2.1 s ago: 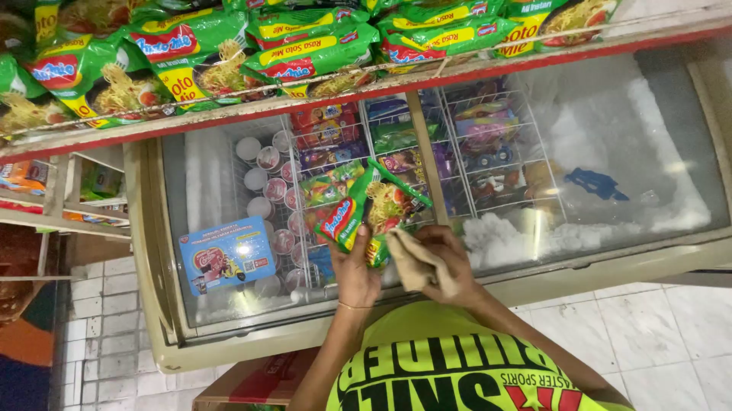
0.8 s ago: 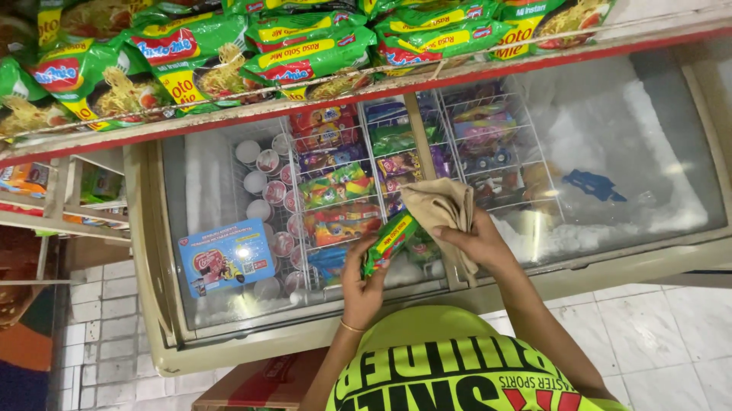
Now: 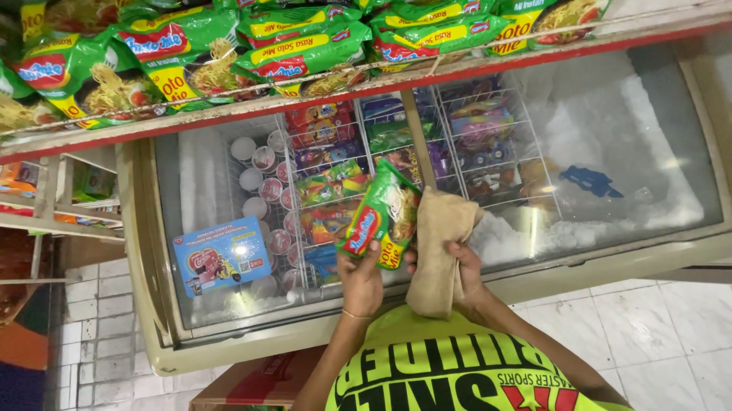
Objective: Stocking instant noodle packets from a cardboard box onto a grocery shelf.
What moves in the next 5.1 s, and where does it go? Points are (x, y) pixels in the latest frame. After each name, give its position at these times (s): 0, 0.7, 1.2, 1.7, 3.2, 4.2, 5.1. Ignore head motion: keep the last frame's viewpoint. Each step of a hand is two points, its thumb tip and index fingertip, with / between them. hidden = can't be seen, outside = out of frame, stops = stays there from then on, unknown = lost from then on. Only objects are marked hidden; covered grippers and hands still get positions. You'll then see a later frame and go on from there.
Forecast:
green instant noodle packet: (382, 216) (380, 239) (346, 246) (369, 220) outside outside outside
beige wiping cloth: (440, 249) (434, 206) (409, 197) (433, 223) (420, 219) stops
left hand: (379, 242)/(355, 231) (357, 232)/(356, 226) (311, 241)/(317, 235) (336, 228)/(341, 223) (397, 39)/outside outside (426, 52)/(406, 37)
right hand: (455, 240)/(415, 240) (436, 227)/(429, 205) (413, 228)/(421, 190) (424, 217)/(428, 194) (488, 52)/outside outside (515, 16)/outside

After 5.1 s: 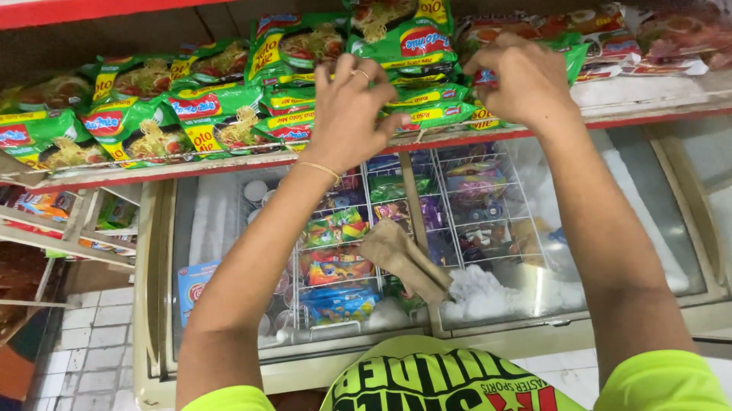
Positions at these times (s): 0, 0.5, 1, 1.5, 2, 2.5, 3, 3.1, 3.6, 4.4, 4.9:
green instant noodle packet: (400, 31) (400, 31) (400, 31) (400, 31) (400, 31) (415, 38) (420, 29) (422, 29) (421, 37) (409, 59) (409, 59)
beige wiping cloth: (404, 259) (404, 259) (404, 259) (404, 259) (404, 259) (404, 259) (404, 259) (404, 259) (404, 259) (372, 252) (363, 346)
left hand: (407, 117)/(391, 105) (411, 113)/(399, 103) (415, 114)/(386, 89) (369, 98)/(350, 98) (377, 95)/(363, 107) (395, 38)/(377, 15) (423, 17)/(414, 2) (423, 17)/(413, 1) (418, 44)/(412, 8) (361, 333)/(363, 334) (354, 360)/(335, 351)
right hand: (485, 93)/(474, 69) (467, 82)/(471, 83) (465, 92)/(469, 83) (457, 121)/(451, 99) (459, 115)/(453, 92) (444, 80)/(441, 24) (444, 51)/(447, 19) (445, 49)/(446, 17) (457, 60)/(459, 20) (382, 286)/(378, 246) (379, 356)/(358, 336)

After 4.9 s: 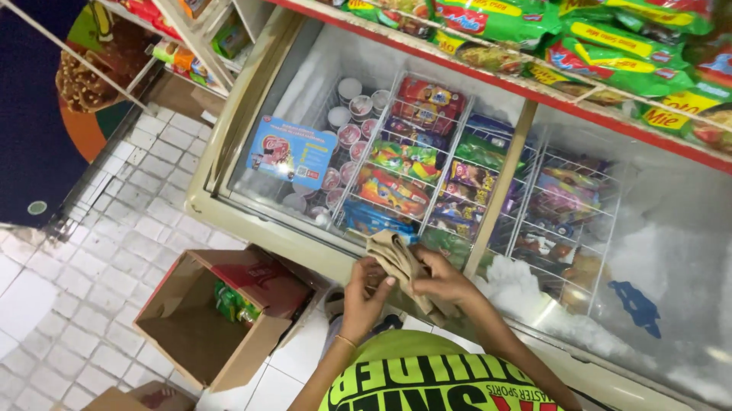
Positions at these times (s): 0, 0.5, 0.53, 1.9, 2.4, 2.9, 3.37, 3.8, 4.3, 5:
beige wiping cloth: (406, 272) (287, 283) (279, 284) (230, 286) (233, 278) (210, 279) (322, 249) (418, 233) (422, 212) (430, 192)
green instant noodle packet: hidden hidden hidden hidden hidden (168, 313) (264, 222) (364, 205) (378, 205) (385, 206)
left hand: (390, 279)/(376, 263) (283, 290)/(278, 302) (278, 292)/(273, 304) (255, 273)/(252, 277) (245, 291)/(245, 293) (144, 331)/(144, 332) (239, 250)/(232, 213) (352, 232)/(325, 187) (352, 199)/(350, 186) (357, 204)/(351, 204)
right hand: (412, 289)/(401, 263) (304, 305)/(301, 280) (296, 305)/(294, 281) (229, 310)/(241, 290) (235, 304)/(241, 283) (216, 311)/(222, 279) (328, 270)/(320, 261) (407, 253)/(418, 233) (406, 225)/(423, 215) (408, 208)/(441, 200)

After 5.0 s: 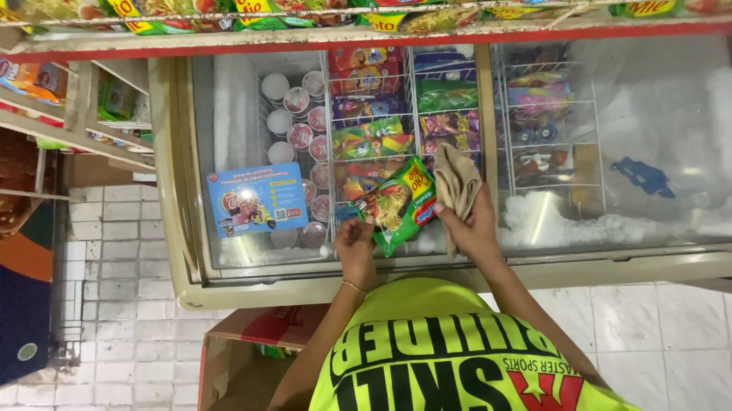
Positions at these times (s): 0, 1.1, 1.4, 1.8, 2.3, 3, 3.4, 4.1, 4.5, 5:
beige wiping cloth: (456, 188) (443, 177) (440, 172) (440, 171) (464, 188) (483, 202) (448, 203) (448, 185) (375, 230) (384, 256)
green instant noodle packet: (398, 205) (398, 207) (396, 207) (396, 206) (398, 185) (407, 217) (398, 228) (392, 210) (407, 201) (399, 205)
left hand: (369, 217)/(363, 220) (362, 218)/(362, 228) (362, 215)/(360, 225) (378, 218)/(371, 219) (397, 214)/(377, 197) (381, 253)/(374, 210) (372, 237)/(361, 238) (363, 225)/(367, 241) (358, 235)/(369, 238) (374, 252)/(376, 237)
right hand: (432, 206)/(459, 180) (442, 198)/(456, 175) (441, 198)/(461, 171) (442, 197)/(459, 170) (449, 194)/(457, 179) (466, 209)/(477, 191) (436, 223)/(455, 193) (437, 209)/(457, 189) (391, 257)/(388, 220) (409, 276)/(396, 243)

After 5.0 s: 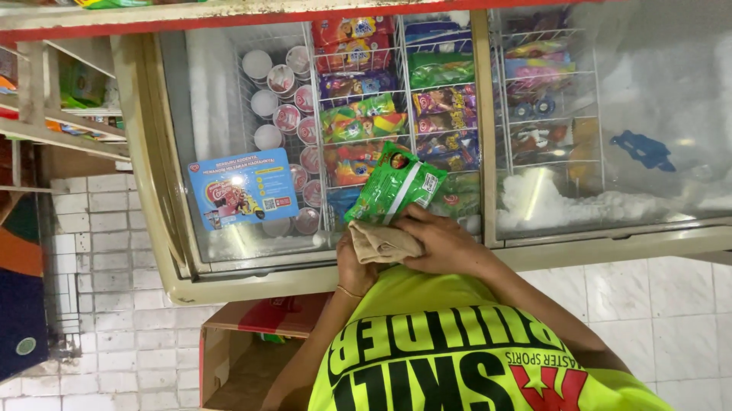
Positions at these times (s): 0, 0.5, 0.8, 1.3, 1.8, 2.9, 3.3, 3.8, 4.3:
beige wiping cloth: (382, 243) (363, 217) (384, 180) (411, 152) (407, 148) (422, 139) (414, 142) (432, 118) (397, 138)
green instant noodle packet: (396, 188) (402, 178) (381, 205) (390, 200) (389, 200) (386, 198) (432, 214) (424, 201) (416, 228)
left hand: (371, 238)/(373, 222) (380, 233)/(370, 219) (370, 224)/(364, 233) (370, 223)/(366, 233) (369, 220)/(366, 230) (385, 217)/(366, 210) (399, 243)/(404, 254) (390, 256)/(381, 227) (376, 227)/(375, 222)
right hand: (408, 264)/(394, 229) (383, 233)/(378, 208) (403, 200)/(400, 168) (422, 175)/(426, 153) (422, 174)/(428, 139) (428, 164)/(436, 138) (435, 160)/(423, 168) (424, 150)/(411, 162) (407, 149)/(404, 157)

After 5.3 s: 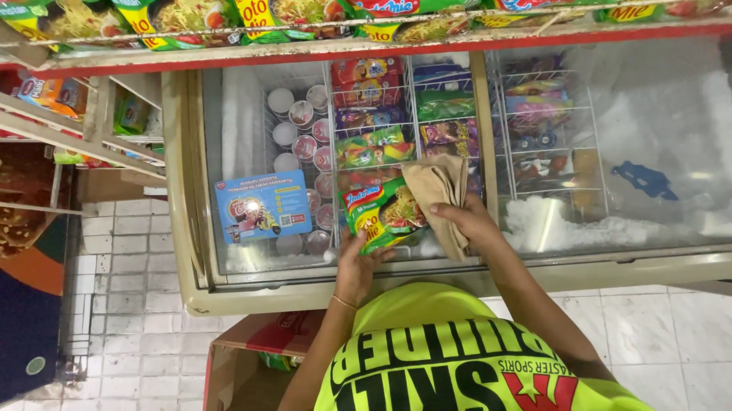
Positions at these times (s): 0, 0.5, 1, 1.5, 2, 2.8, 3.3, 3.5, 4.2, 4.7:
beige wiping cloth: (439, 196) (378, 213) (380, 211) (420, 191) (414, 185) (412, 195) (417, 217) stops
green instant noodle packet: (385, 212) (395, 214) (388, 223) (384, 226) (386, 216) (350, 190) (369, 155) (356, 106) outside outside
left hand: (361, 227)/(360, 223) (371, 228)/(373, 227) (368, 235)/(372, 236) (365, 233)/(368, 234) (396, 225)/(381, 223) (336, 217)/(327, 200) (342, 189)/(328, 149) (320, 133)/(308, 108) outside outside
right hand: (438, 215)/(438, 202) (388, 240)/(394, 206) (391, 238)/(398, 208) (417, 205)/(427, 191) (419, 207)/(433, 190) (396, 225)/(423, 187) (435, 160)/(444, 120) (427, 119)/(426, 95) outside outside

